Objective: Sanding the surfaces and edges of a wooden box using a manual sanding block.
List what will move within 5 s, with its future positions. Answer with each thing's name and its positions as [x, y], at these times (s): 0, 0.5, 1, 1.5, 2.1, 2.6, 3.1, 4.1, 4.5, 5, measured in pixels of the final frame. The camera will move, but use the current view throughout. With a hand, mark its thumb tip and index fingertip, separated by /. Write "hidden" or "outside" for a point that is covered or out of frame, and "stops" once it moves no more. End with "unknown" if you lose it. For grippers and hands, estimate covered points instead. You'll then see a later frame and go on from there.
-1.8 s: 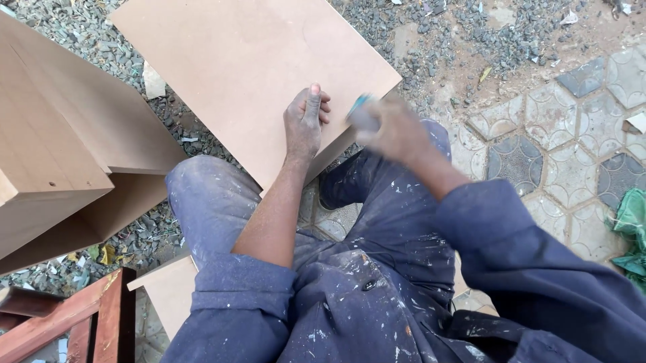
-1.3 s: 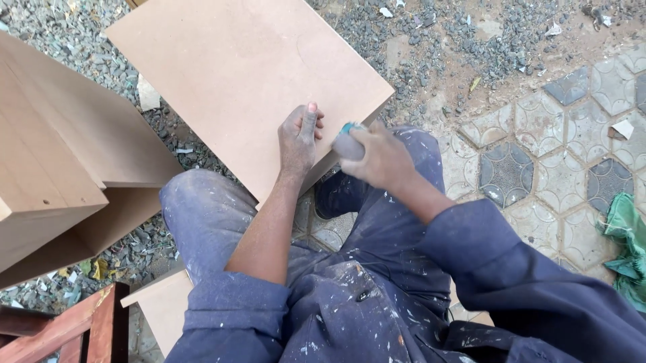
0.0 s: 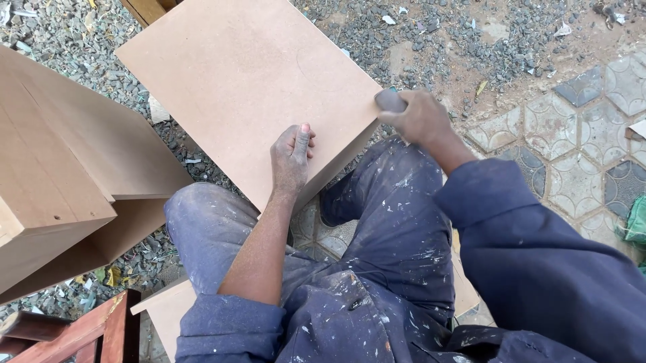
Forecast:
grey and teal sandpaper block: [391, 102] [390, 105] [393, 96] [356, 119] [384, 112] [397, 105] [375, 100] [354, 141] [328, 173] [339, 155]
light brown wooden box: [252, 93] [251, 95] [252, 97] [255, 98] [253, 97] [254, 97] [250, 98] [253, 105] [252, 102] [259, 104]
left hand: [304, 126]/[314, 139] [304, 125]/[313, 140] [305, 125]/[314, 140] [300, 124]/[313, 137] [298, 125]/[313, 138] [306, 127]/[316, 140] [310, 125]/[317, 139] [308, 125]/[314, 140] [307, 123]/[314, 136] [269, 116]/[304, 124]
right hand: [377, 117]/[394, 106] [378, 120]/[393, 104] [379, 110]/[397, 103] [338, 124]/[374, 112] [373, 131]/[386, 111] [382, 117]/[401, 107] [360, 106]/[386, 98] [347, 159]/[357, 135] [319, 196]/[329, 158] [328, 175]/[340, 155]

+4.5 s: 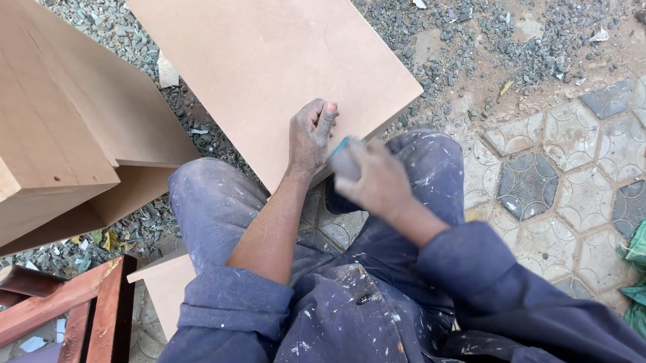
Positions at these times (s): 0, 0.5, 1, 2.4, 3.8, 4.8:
grey and teal sandpaper block: [346, 159] [360, 142] [413, 94] [425, 91] [335, 212] [313, 191]
light brown wooden box: [278, 73] [285, 77] [280, 79] [282, 79] [305, 106] [314, 117]
left hand: [333, 103]/[337, 118] [294, 90]/[328, 104] [283, 88]/[322, 100] [288, 91]/[324, 104] [269, 155]/[275, 155] [251, 158]/[270, 150]
right hand: [335, 182]/[348, 144] [346, 161]/[361, 141] [398, 110]/[417, 95] [405, 78]/[437, 92] [324, 239]/[332, 191] [311, 217]/[312, 174]

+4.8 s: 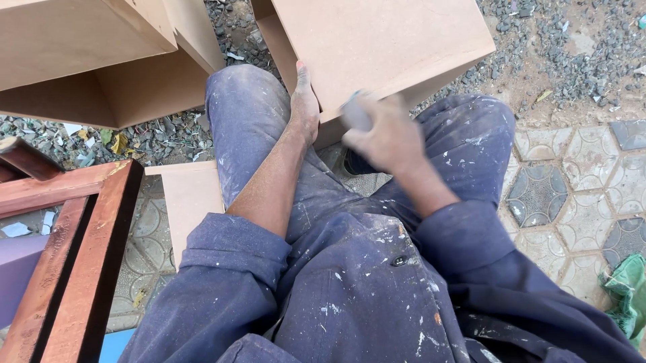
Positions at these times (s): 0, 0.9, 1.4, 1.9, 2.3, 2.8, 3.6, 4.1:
grey and teal sandpaper block: [357, 113] [359, 106] [355, 107] [358, 106] [323, 122] [338, 118] [377, 99] [372, 101]
right hand: [349, 137]/[360, 97] [350, 129]/[363, 91] [345, 131]/[359, 101] [349, 130]/[362, 102] [318, 148]/[329, 114] [331, 143]/[338, 108] [362, 114]/[382, 91] [354, 113]/[378, 87]

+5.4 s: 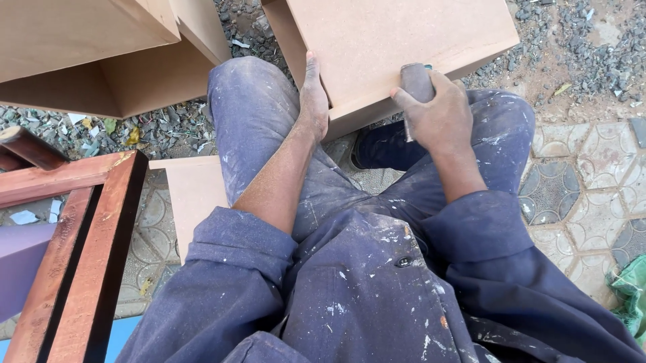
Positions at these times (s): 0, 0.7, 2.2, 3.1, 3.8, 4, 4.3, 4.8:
grey and teal sandpaper block: [417, 86] [374, 106] [415, 121] [343, 166] [332, 161] [329, 166] [327, 173] [336, 163]
right hand: [394, 89]/[426, 74] [351, 112]/[376, 97] [396, 143]/[408, 109] [342, 197]/[334, 162] [327, 194]/[324, 155] [324, 198]/[323, 162] [322, 205]/[320, 164] [326, 187]/[334, 157]

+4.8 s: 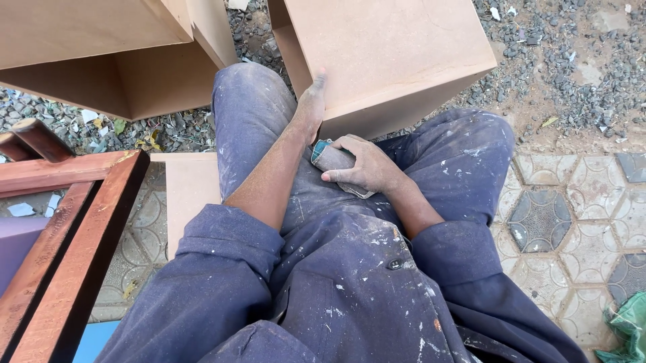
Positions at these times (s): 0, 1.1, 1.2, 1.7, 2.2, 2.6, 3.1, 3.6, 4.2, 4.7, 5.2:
grey and teal sandpaper block: [332, 159] [361, 153] [369, 146] [354, 113] [341, 104] [338, 99] [328, 88] [319, 92] [324, 126] [334, 129] [385, 107]
light brown wooden box: [382, 52] [369, 48] [369, 51] [366, 46] [364, 31] [362, 33] [354, 37] [360, 36] [360, 46] [368, 57] [369, 57]
left hand: [319, 71]/[326, 83] [330, 97]/[331, 99] [327, 100]/[326, 100] [303, 82]/[320, 90] [312, 77]/[328, 88] [300, 73]/[326, 89] [270, 66]/[326, 88] [264, 71]/[329, 82] [278, 67]/[308, 69] [311, 77]/[320, 90] [309, 73]/[324, 94]
right hand: [322, 180]/[330, 155] [344, 174]/[355, 139] [350, 165]/[368, 129] [346, 112]/[364, 89] [320, 112]/[348, 86] [324, 111]/[340, 83] [325, 112]/[321, 82] [318, 115]/[308, 83] [306, 150]/[324, 110] [334, 152]/[340, 112] [381, 134]/[397, 87]

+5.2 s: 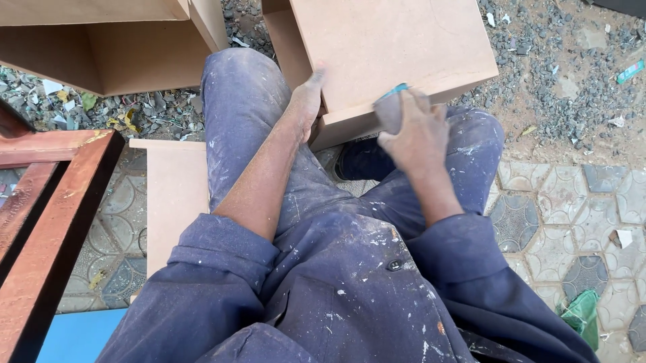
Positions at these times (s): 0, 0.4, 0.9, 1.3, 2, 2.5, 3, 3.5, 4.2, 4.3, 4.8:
grey and teal sandpaper block: [394, 109] [395, 102] [343, 167] [349, 163] [345, 164] [363, 111] [344, 86] [340, 80] [340, 80] [321, 82] [389, 95]
light brown wooden box: [382, 54] [384, 53] [388, 52] [387, 51] [385, 54] [383, 45] [381, 40] [379, 40] stops
left hand: [320, 64]/[329, 87] [317, 67]/[333, 91] [341, 103]/[338, 98] [323, 92]/[326, 86] [331, 102]/[328, 90] [312, 69]/[321, 83] [314, 67]/[322, 92] [309, 66]/[321, 93] [307, 63]/[318, 91] [308, 67]/[323, 87] [335, 106]/[330, 100]
right hand: [387, 135]/[407, 90] [395, 129]/[402, 94] [353, 195]/[335, 153] [352, 192]/[346, 145] [346, 193]/[341, 147] [339, 129]/[370, 91] [334, 107]/[349, 71] [332, 98]/[342, 66] [334, 101]/[340, 77] [321, 100]/[320, 78] [371, 127]/[397, 82]

